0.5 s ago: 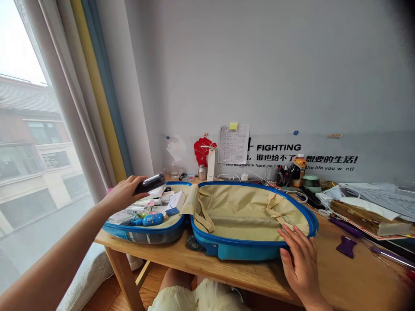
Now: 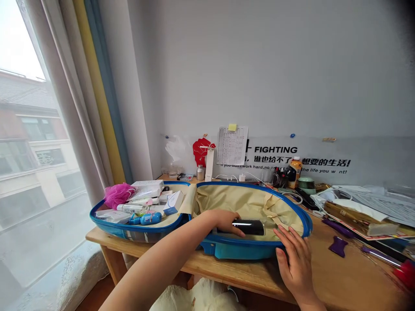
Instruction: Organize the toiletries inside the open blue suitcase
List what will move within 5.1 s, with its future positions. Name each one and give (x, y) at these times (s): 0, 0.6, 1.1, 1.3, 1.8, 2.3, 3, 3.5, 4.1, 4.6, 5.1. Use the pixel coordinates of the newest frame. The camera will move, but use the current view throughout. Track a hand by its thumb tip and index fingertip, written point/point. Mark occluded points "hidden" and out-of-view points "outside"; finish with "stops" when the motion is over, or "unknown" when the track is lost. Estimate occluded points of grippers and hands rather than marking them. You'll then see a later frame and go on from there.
black cylindrical bottle: (244, 227) (244, 237) (236, 229) stops
long white printed box: (148, 187) (148, 187) (148, 187) (153, 184) (152, 180) (222, 183) (234, 214) (233, 221) stops
white and blue box: (173, 203) (173, 203) (173, 203) (173, 203) (173, 203) (173, 203) (173, 203) (173, 203) (173, 203) (171, 206) (262, 196)
left hand: (243, 238)/(241, 221) (243, 234)/(245, 230) (171, 183)/(170, 176) (154, 185)/(154, 178) (150, 183)/(149, 178) (212, 193)/(215, 178) (229, 227)/(230, 209) (228, 232)/(229, 217) (221, 196)/(218, 188) (184, 192)/(181, 188) (263, 205)/(260, 182)

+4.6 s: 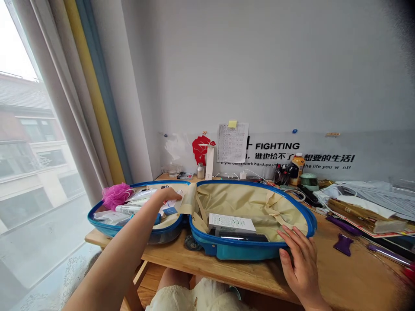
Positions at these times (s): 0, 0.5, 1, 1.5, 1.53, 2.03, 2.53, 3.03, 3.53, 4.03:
white and blue box: (171, 206) (264, 195) (276, 222) (276, 233) (276, 233) (267, 228) stops
white toothpaste tube: (144, 194) (144, 194) (144, 194) (144, 194) (144, 194) (144, 194) (159, 186) (174, 177) (192, 167) (253, 201)
left hand: (184, 192)/(181, 188) (266, 204)/(263, 180) (277, 234)/(277, 209) (276, 240)/(278, 225) (276, 239)/(278, 225) (253, 202)/(255, 196) (156, 194)/(155, 188) (156, 191)/(155, 185) (192, 160)/(192, 152) (248, 193)/(244, 192)

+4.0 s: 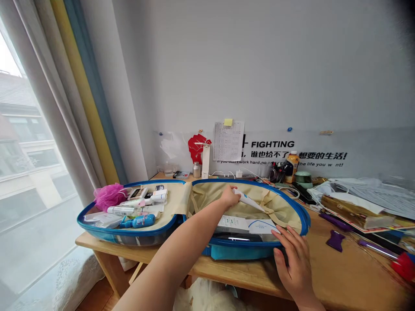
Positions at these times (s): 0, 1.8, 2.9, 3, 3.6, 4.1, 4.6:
white toothpaste tube: (248, 200) (249, 210) stops
slim clear bottle: (132, 204) hidden (220, 202) (218, 207) (213, 210) stops
left hand: (243, 192)/(239, 191) (131, 207)/(130, 202) (222, 202)/(220, 198) (220, 206)/(218, 202) unknown

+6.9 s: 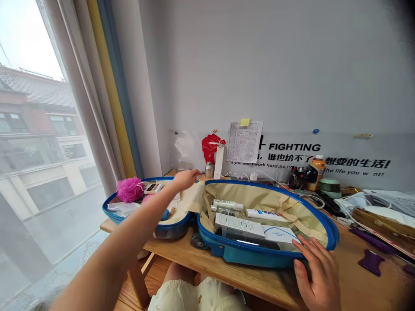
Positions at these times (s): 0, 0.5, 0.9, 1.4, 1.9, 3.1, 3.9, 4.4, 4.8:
pink and green toothbrush: (152, 204) (151, 204) (161, 175) (233, 204) (230, 211) hidden hidden hidden hidden
pink toothbrush: hidden hidden hidden (154, 209) (154, 209) (154, 207) (186, 182) (230, 214) hidden
left hand: (199, 178)/(199, 176) (152, 206)/(151, 202) (163, 186)/(160, 183) (230, 207)/(230, 202) (232, 206)/(231, 204) (147, 211)/(150, 206) (185, 185)/(184, 186) (232, 211)/(230, 207) (222, 195)/(222, 194)

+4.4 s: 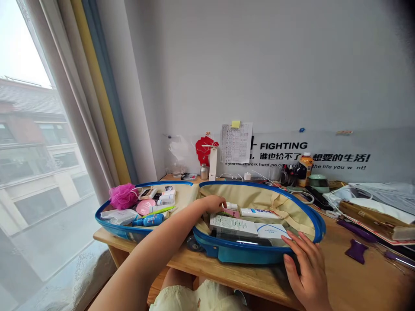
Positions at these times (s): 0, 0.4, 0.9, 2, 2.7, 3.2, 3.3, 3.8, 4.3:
lime green toothbrush: (160, 211) (160, 211) (161, 210) (181, 184) (227, 215) (223, 214) stops
small blue bottle: (151, 220) (151, 220) (151, 220) (151, 220) (151, 220) (151, 220) (151, 220) (154, 221) (185, 186)
left hand: (226, 211)/(224, 208) (216, 196)/(216, 196) (157, 210)/(155, 209) (175, 188)/(175, 190) (219, 213)/(223, 211) (206, 191)/(213, 190) (191, 188)/(196, 188) (147, 229)/(154, 218) (185, 195)/(185, 188)

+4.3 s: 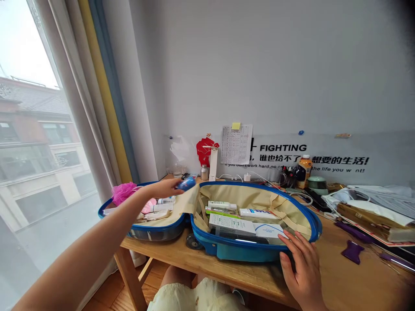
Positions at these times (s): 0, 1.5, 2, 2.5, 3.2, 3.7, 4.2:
small blue bottle: (185, 184) (258, 217) stops
small white tube: (165, 199) (165, 199) (165, 199) (153, 189) (221, 192) (227, 198) (222, 198)
left hand: (185, 193)/(185, 187) (163, 200)/(161, 197) (159, 211)/(157, 208) (157, 195)/(155, 193) (219, 192)/(217, 187) (228, 201)/(226, 196) (220, 194)/(219, 190)

